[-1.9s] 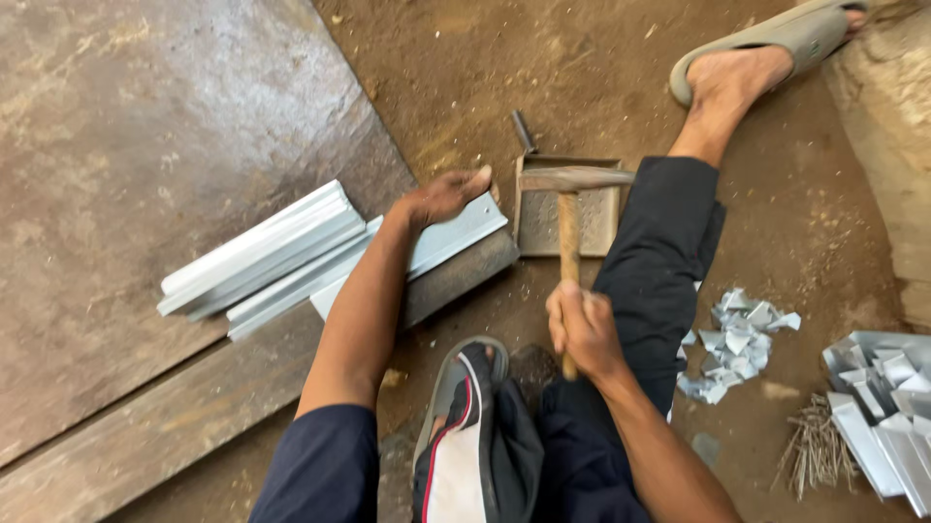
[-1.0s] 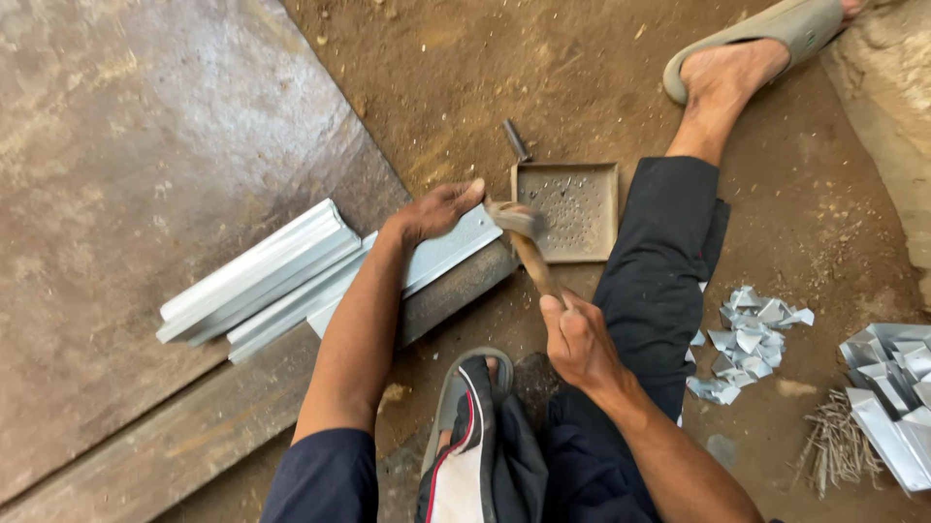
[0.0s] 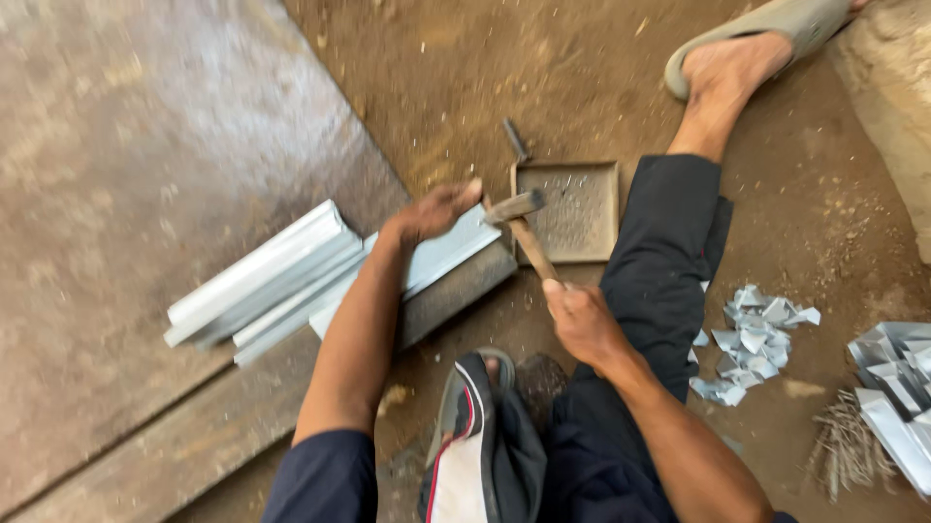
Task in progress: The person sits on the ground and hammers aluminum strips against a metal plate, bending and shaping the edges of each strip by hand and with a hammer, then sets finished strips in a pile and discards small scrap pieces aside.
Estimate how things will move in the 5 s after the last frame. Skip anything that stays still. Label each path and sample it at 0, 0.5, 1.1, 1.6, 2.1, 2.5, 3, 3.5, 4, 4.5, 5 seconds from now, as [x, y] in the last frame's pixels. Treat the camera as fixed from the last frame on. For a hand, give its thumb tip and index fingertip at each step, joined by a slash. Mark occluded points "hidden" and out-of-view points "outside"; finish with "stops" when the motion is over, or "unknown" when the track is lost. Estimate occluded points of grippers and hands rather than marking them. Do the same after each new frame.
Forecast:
wooden-handled hammer: [534, 253] [628, 300] [586, 273] [577, 331] [550, 339] stops
folded aluminum strip: [416, 263] [406, 304] [440, 308] [438, 306] [439, 301] [435, 299] [431, 303] [438, 319] [433, 302] stops
left hand: [482, 189]/[491, 197] [477, 283]/[482, 236] [481, 282]/[507, 250] [489, 279]/[508, 252] [491, 280]/[509, 250] [485, 277]/[507, 247] [479, 277]/[504, 247] [493, 313]/[523, 283] [496, 292]/[503, 256] [502, 289]/[503, 215] [503, 275]/[504, 226]
right hand: [546, 291]/[554, 310] [598, 321]/[596, 342] [569, 286]/[580, 309] [553, 346]/[566, 361] [581, 192]/[578, 195] [581, 194]/[575, 211] [530, 249]/[524, 246] [502, 249]/[498, 244] [504, 248]/[500, 231] [502, 247]/[506, 224] [515, 332]/[534, 305]

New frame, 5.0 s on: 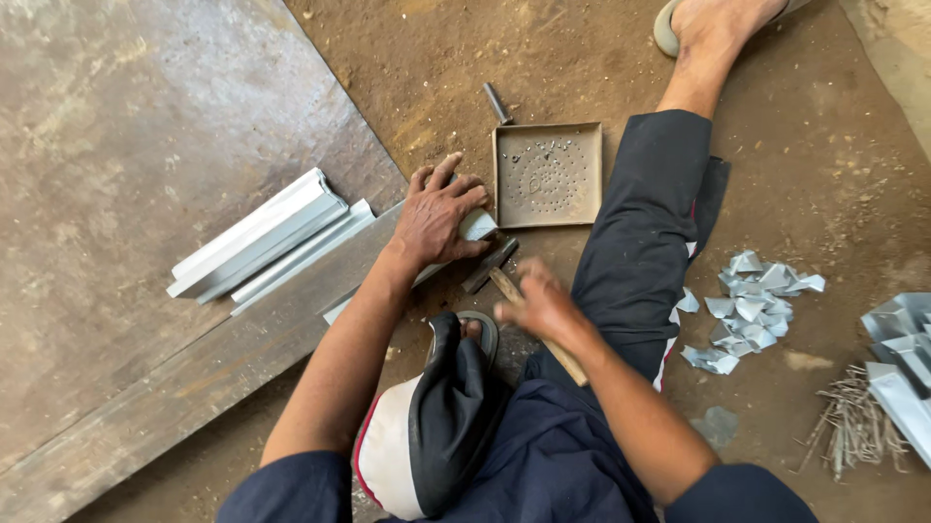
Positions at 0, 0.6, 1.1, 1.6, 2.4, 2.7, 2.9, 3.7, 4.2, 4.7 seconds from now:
wooden-handled hammer: [524, 308] [528, 279] [525, 278] [518, 270] [599, 276] [558, 262] [526, 254] [508, 242] [526, 313] [544, 328]
folded aluminum strip: [412, 267] [413, 269] [412, 271] [408, 264] [406, 273] [374, 262] [367, 257] [368, 259] [367, 252] [271, 260]
left hand: [482, 248]/[482, 199] [480, 249]/[484, 193] [479, 249]/[483, 191] [475, 251]/[477, 193] [459, 235]/[462, 209] [430, 252]/[436, 216] [423, 238]/[411, 212] [405, 206]/[396, 199] [420, 253]/[396, 184] [263, 288]/[245, 282]
right hand: [499, 306]/[520, 281] [539, 294]/[547, 309] [543, 298]/[532, 329] [528, 282]/[532, 302] [596, 306]/[581, 338] [562, 286]/[553, 323] [530, 280]/[537, 311] [511, 259]/[529, 283] [507, 313]/[534, 313] [385, 259]/[386, 262]

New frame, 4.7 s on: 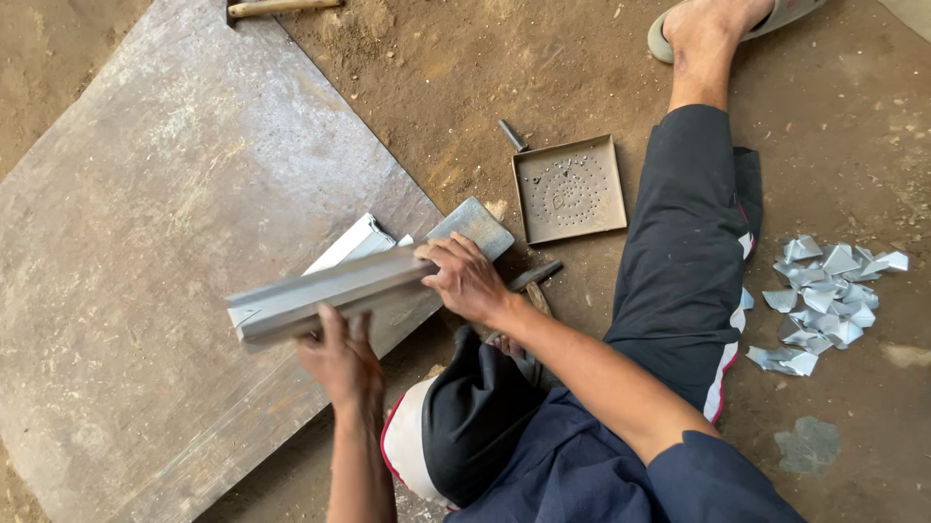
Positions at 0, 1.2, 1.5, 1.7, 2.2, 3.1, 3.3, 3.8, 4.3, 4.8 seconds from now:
folded aluminum strip: [335, 292] [391, 297] [406, 299] [400, 299] [400, 299] [400, 299] [400, 299] [400, 299] [434, 277] [441, 265]
small bent metal piece: [746, 299] [753, 295] [773, 279] [620, 311] [540, 281] [520, 287] [517, 284] [527, 265] [519, 216] [511, 216]
left hand: [324, 309]/[312, 308] [441, 282]/[420, 267] [452, 280]/[438, 254] [531, 285]/[543, 275] [522, 274]/[523, 284] [532, 286]/[528, 237] [522, 278]/[516, 234] [525, 267]/[527, 272] [467, 270]/[450, 247] [484, 252]/[467, 233]
right hand: [425, 281]/[426, 284] [725, 291]/[747, 318] [754, 285]/[763, 276] [651, 314]/[609, 315] [535, 303]/[556, 254] [517, 304]/[513, 286] [522, 296]/[520, 269] [529, 273]/[528, 248] [522, 234]/[512, 209] [516, 236]/[500, 210]

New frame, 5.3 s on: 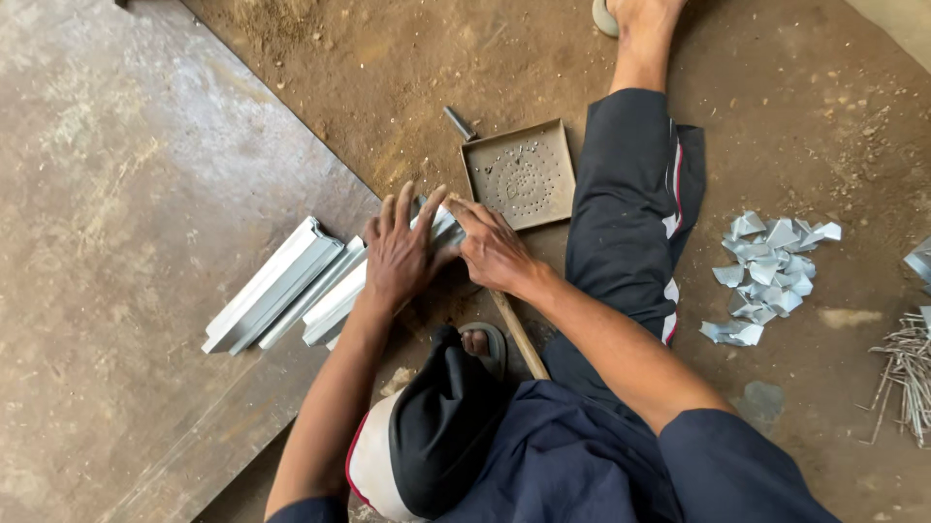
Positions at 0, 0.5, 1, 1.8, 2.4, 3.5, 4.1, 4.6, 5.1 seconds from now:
wooden-handled hammer: [514, 323] [530, 303] [524, 224] [524, 238] [518, 240] [504, 303] stops
folded aluminum strip: [378, 279] [380, 272] [376, 268] [371, 270] [371, 271] [365, 265] [368, 254] [360, 236] [367, 249]
left hand: [455, 245]/[437, 192] [452, 223]/[444, 188] [449, 219]/[441, 184] [447, 227]/[438, 192] [443, 226]/[435, 188] [452, 218]/[442, 204] [428, 184]/[439, 189] [407, 161]/[424, 184] [422, 174]/[440, 187]
right hand: [463, 243]/[462, 242] [516, 311]/[532, 317] [524, 215]/[545, 251] [521, 231]/[538, 267] [514, 243]/[528, 275] [507, 169]/[503, 175] [495, 243]/[495, 236] [438, 215]/[434, 212] [479, 238]/[489, 244]

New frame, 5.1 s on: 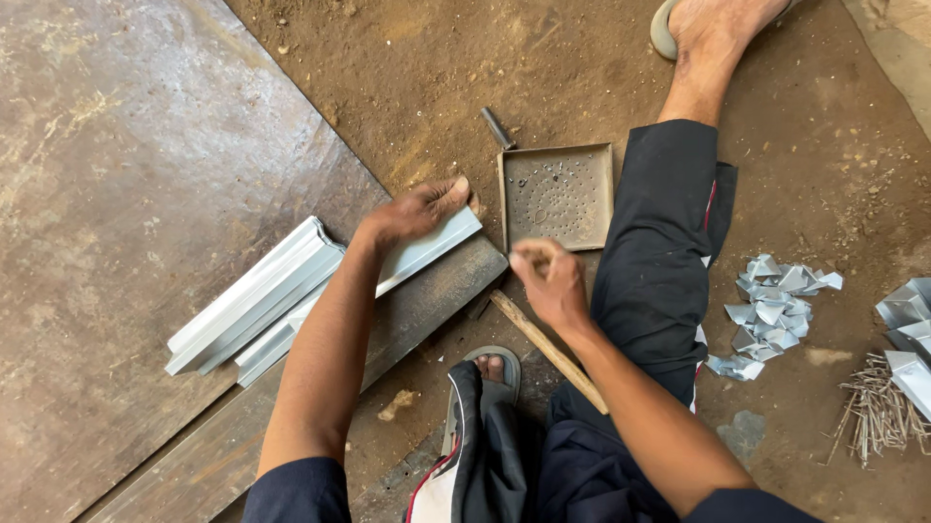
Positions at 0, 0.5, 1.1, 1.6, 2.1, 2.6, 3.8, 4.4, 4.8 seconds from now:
wooden-handled hammer: [531, 333] [546, 333] [521, 279] [516, 263] [513, 273] [517, 254] [593, 280] [581, 250] [602, 301]
folded aluminum strip: [393, 267] [395, 267] [392, 269] [393, 264] [393, 265] [392, 262] [427, 323] [438, 321] [440, 322]
left hand: [466, 189]/[473, 201] [467, 189]/[473, 204] [468, 184]/[473, 185] [470, 183]/[471, 185] [461, 176]/[470, 198] [458, 171]/[471, 193] [462, 291]/[490, 249] [484, 286]/[499, 251] [484, 285]/[500, 252]
right hand: [513, 262]/[519, 268] [556, 354]/[572, 371] [536, 299]/[541, 314] [534, 301]/[538, 332] [528, 297]/[527, 310] [522, 273]/[530, 290] [584, 293]/[600, 322] [575, 275]/[597, 289] [587, 323]/[606, 334]

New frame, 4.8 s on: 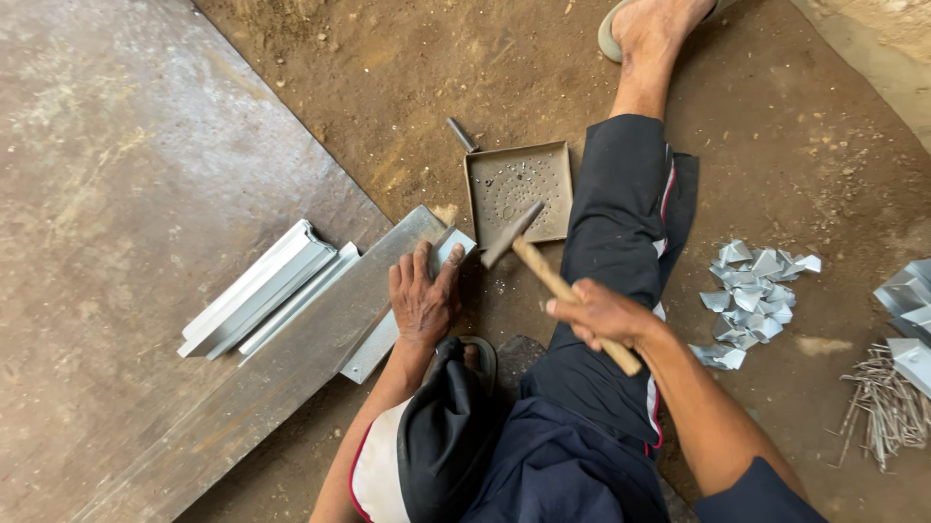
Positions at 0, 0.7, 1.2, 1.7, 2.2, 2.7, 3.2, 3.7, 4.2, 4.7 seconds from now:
wooden-handled hammer: [554, 285] [510, 323] [510, 323] [510, 323] [510, 323] [510, 323] [510, 323] [507, 323] [508, 289] [510, 302]
left hand: [448, 275]/[457, 243] [451, 275]/[458, 244] [452, 273]/[456, 243] [459, 303]/[477, 273] [453, 292]/[465, 259] [458, 279]/[449, 246] [459, 278]/[453, 225] [461, 276]/[456, 229] [465, 275]/[458, 226] [463, 274]/[458, 222]
right hand: [548, 310]/[568, 320] [511, 178]/[504, 178] [498, 229]/[497, 223] [469, 245]/[466, 241] [469, 237]/[462, 231] [463, 245]/[463, 227] [462, 243]/[463, 222] [496, 344]/[510, 305] [534, 313]/[544, 328] [532, 321]/[535, 320]

